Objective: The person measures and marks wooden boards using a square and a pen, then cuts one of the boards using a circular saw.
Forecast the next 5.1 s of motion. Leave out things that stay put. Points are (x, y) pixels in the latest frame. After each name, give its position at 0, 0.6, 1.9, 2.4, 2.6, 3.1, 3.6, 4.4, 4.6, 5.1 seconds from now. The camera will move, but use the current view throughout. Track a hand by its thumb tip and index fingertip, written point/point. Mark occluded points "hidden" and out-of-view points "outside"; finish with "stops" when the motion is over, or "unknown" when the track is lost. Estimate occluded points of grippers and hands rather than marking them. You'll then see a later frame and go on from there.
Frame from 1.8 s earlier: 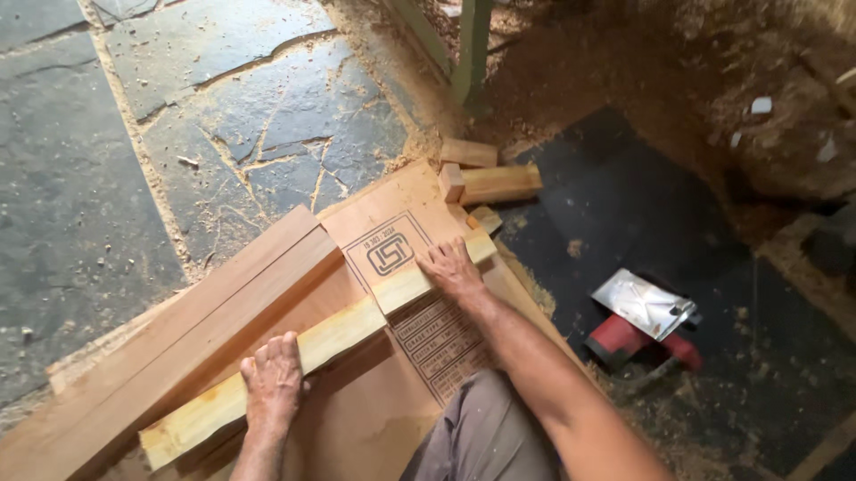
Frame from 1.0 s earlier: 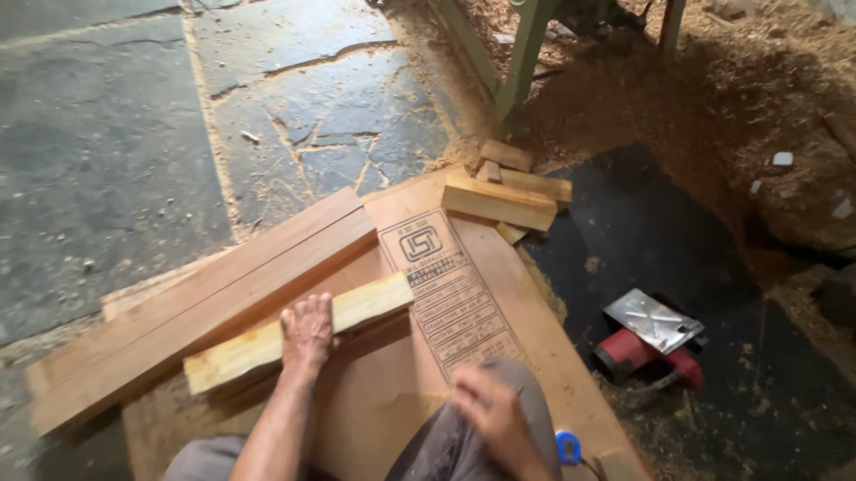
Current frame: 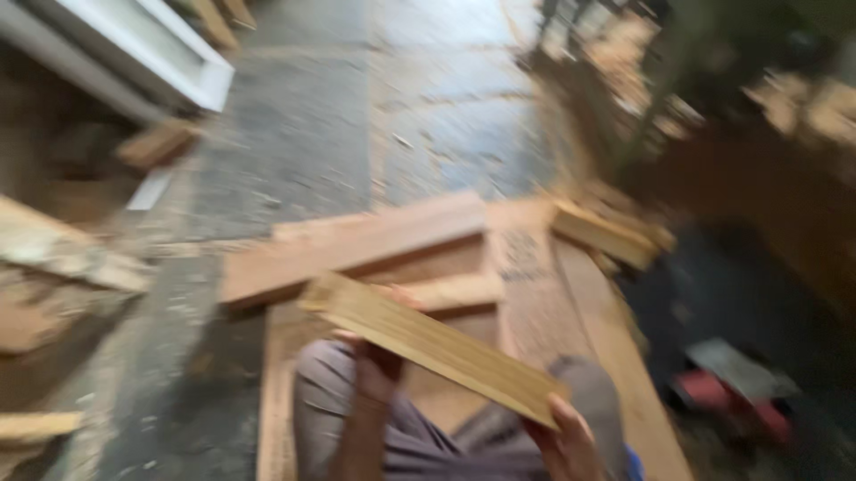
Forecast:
plain yellow board: (435, 349) (426, 384) (429, 346) (426, 342) (427, 348) (480, 336) (503, 332) (427, 335) stops
yellow board with dark streak: (435, 294) (435, 294) (435, 294) (435, 294) (435, 294) (481, 296) (502, 298) (458, 284) stops
long brown plank: (354, 262) (354, 262) (354, 262) (354, 262) (354, 262) (354, 262) (354, 262) (338, 270) (348, 280) (413, 302)
left hand: (344, 336)/(385, 293) (294, 355)/(332, 321) (350, 337)/(337, 346) (349, 342)/(337, 353) (350, 336)/(337, 341) (400, 337)/(399, 334) (377, 316)/(381, 316) (198, 295)/(193, 303) (200, 304)/(204, 313) (278, 301)/(280, 304)
right hand: (564, 403)/(542, 387) (551, 468)/(561, 405) (515, 337)/(514, 327) (505, 331)/(523, 309) (504, 334)/(519, 305) (557, 316)/(565, 304) (581, 314)/(596, 302) (467, 245)/(472, 241) (497, 251)/(499, 249) (603, 309)/(607, 307)

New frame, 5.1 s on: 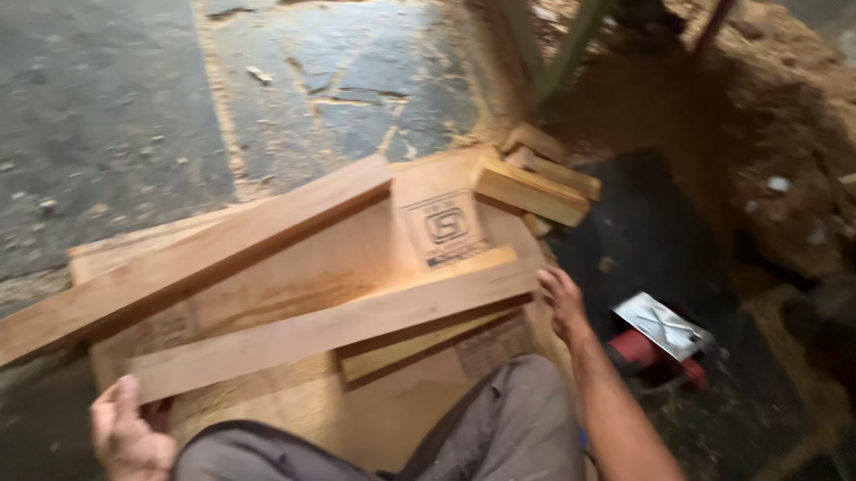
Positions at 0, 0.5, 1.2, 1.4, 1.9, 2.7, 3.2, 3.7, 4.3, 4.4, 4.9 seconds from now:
long brown plank: (337, 327) (339, 334) (250, 360) (265, 360) (304, 352) (345, 337) (332, 336) (317, 324) (270, 303) (267, 307) (281, 314)
left hand: (125, 385)/(131, 379) (137, 371)/(150, 363) outside (12, 407)/(13, 414) (54, 406)/(76, 408) (244, 370)/(221, 356) (387, 353)/(378, 297) (366, 338)/(362, 289) (345, 322)/(332, 264) (343, 326)/(329, 269) (265, 331)/(220, 333)
right hand: (544, 275)/(545, 267) (535, 267)/(519, 264) (469, 296)/(462, 288) (488, 301)/(477, 295) (531, 306)/(510, 309) (570, 325)/(568, 311) (590, 419)/(594, 398) (589, 443)/(577, 413) (588, 451)/(577, 416) (588, 450)/(578, 416) (536, 342)/(538, 328)

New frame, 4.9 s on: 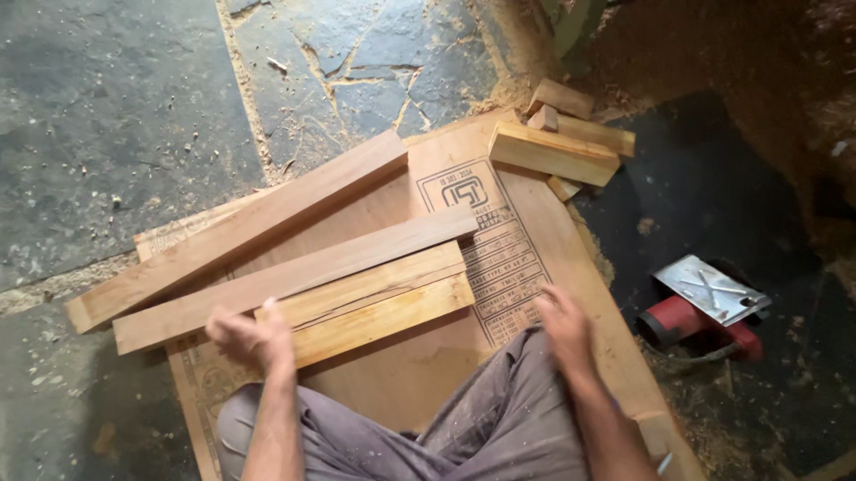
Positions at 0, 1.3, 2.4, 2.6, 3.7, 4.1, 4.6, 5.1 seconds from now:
yellow board with dark streak: (364, 287) (386, 270) (394, 296) (396, 292) (362, 289) (356, 280) stops
blue and white pen: (663, 465) (663, 465) (663, 465) outside (512, 255) (472, 226) (468, 231) (466, 231)
left hand: (275, 297)/(236, 300) (295, 321)/(285, 341) (397, 301)/(373, 281) (398, 299)/(376, 275) (396, 297)/(367, 272) stops
right hand: (538, 301)/(543, 287) (466, 249)/(474, 227) outside/(618, 469) outside/(673, 477) (505, 250)/(510, 241) (472, 229)/(468, 227) (460, 242)/(461, 240) (458, 242)/(460, 240)

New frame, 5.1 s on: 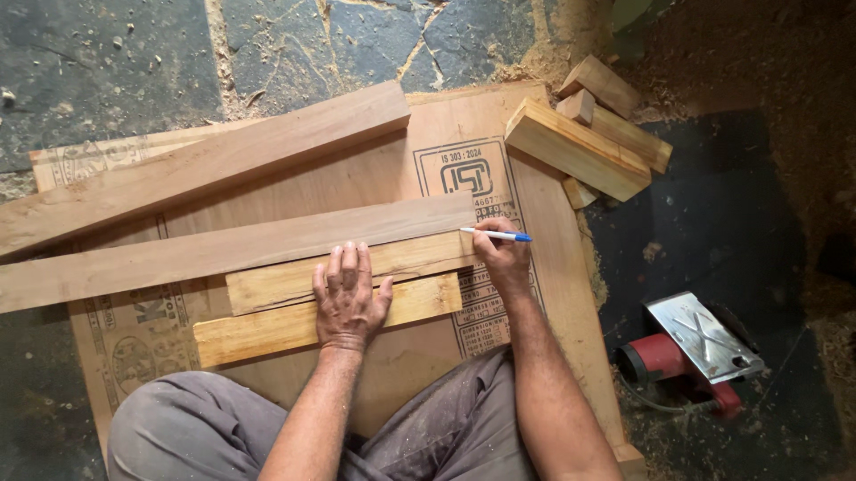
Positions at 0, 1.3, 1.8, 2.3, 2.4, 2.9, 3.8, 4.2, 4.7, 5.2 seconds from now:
plain yellow board: (316, 323) (316, 323) (316, 323) (316, 323) (316, 323) (316, 323) (316, 323) (376, 335) (358, 355) (365, 360)
yellow board with dark streak: (350, 271) (364, 263) (360, 260) (344, 254) (347, 253) (359, 253) (364, 259) (345, 299) (340, 310) (345, 315)
long brown plank with notched end: (187, 170) (187, 170) (187, 170) (187, 170) (187, 170) (187, 170) (187, 170) (187, 170) (187, 170) (204, 138)
blue and white pen: (496, 234) (343, 262) (257, 262) (254, 255) (258, 255) (260, 254) (485, 273) (468, 293) (469, 309) (471, 299)
left hand: (390, 280)/(360, 245) (386, 276)/(359, 247) (388, 268)/(355, 236) (384, 272)/(352, 237) (383, 271)/(352, 237) (384, 270)/(355, 236) (401, 288)/(371, 240) (395, 336)/(352, 282) (351, 307)/(329, 296) (234, 182)/(217, 168)
right hand: (476, 232)/(478, 229) (327, 262)/(324, 253) (239, 265)/(243, 256) (237, 258)/(242, 248) (240, 258)/(244, 248) (240, 255)/(244, 247) (458, 269)/(488, 241) (450, 294)/(469, 272) (444, 303)/(456, 292) (453, 284)/(454, 278)

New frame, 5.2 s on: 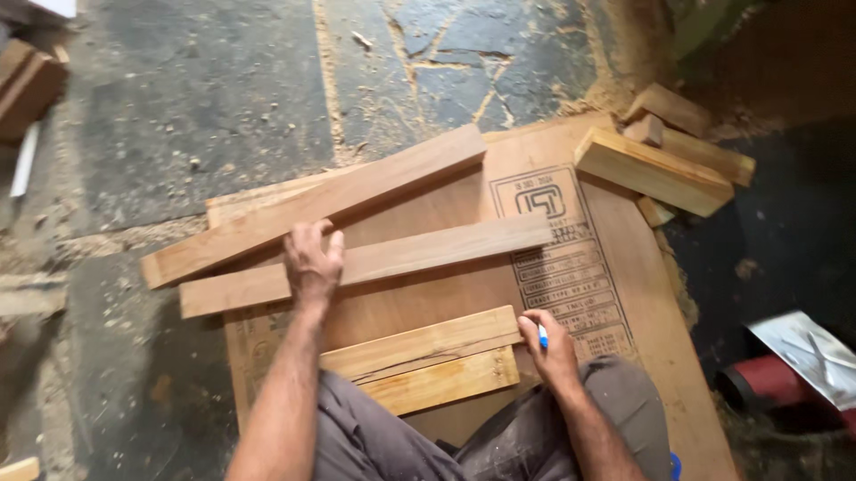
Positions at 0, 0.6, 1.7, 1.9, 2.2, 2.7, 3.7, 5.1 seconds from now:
long brown plank with notched end: (317, 206) (296, 226) (443, 464) (453, 466) outside outside (396, 368) (350, 328)
blue and white pen: (543, 335) (553, 337) outside outside outside outside (727, 399) (568, 289)
left hand: (340, 236)/(328, 226) (328, 238)/(317, 193) outside outside outside outside (173, 431)/(161, 395) (249, 336)/(210, 326)
right hand: (524, 321)/(525, 316) (537, 317)/(541, 311) outside/(728, 475) outside/(709, 470) outside outside (687, 374)/(683, 356) (543, 278)/(561, 254)

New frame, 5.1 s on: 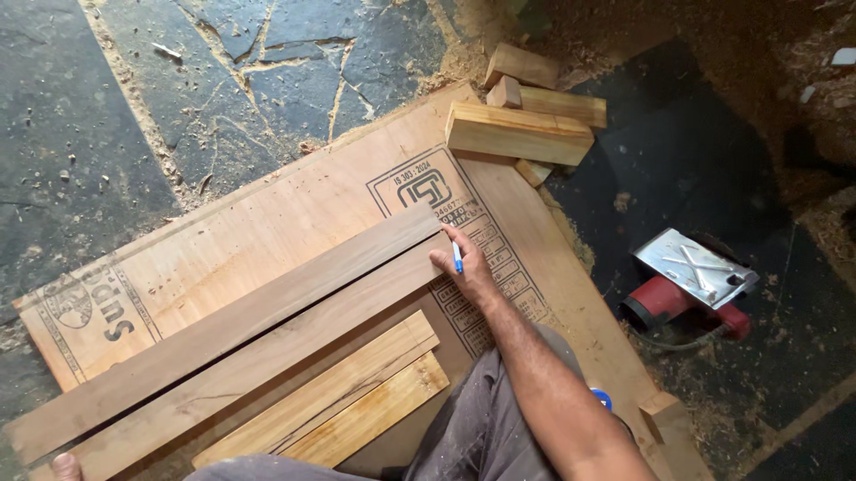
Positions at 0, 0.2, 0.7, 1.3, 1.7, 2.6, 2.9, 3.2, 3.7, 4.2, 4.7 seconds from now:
long brown plank with notched end: (254, 362) (254, 361) (262, 363) (261, 358) (246, 371) (243, 369) (242, 369) (244, 370) (281, 344) (285, 339) (288, 335)
blue and white pen: (457, 257) (455, 252) (458, 253) (460, 253) (484, 238) (460, 238) (459, 238) (468, 229) (262, 334) (254, 333) (255, 330)
left hand: (129, 419)/(71, 427) (126, 430)/(49, 443) (383, 333)/(344, 251) (385, 311)/(365, 254) (379, 317)/(363, 258) (380, 317)/(363, 256) (379, 317)/(361, 256) (377, 317)/(360, 257) (381, 310)/(358, 252) (384, 311)/(365, 250) (387, 308)/(368, 247)
right hand: (431, 254)/(443, 224) (429, 253)/(443, 222) (432, 254)/(444, 224) (433, 251)/(446, 225) (456, 237)/(452, 225) (438, 242)/(438, 236) (436, 242)/(437, 236) (448, 233)/(445, 228) (252, 344)/(243, 331) (239, 354)/(241, 339) (240, 352)/(242, 338)

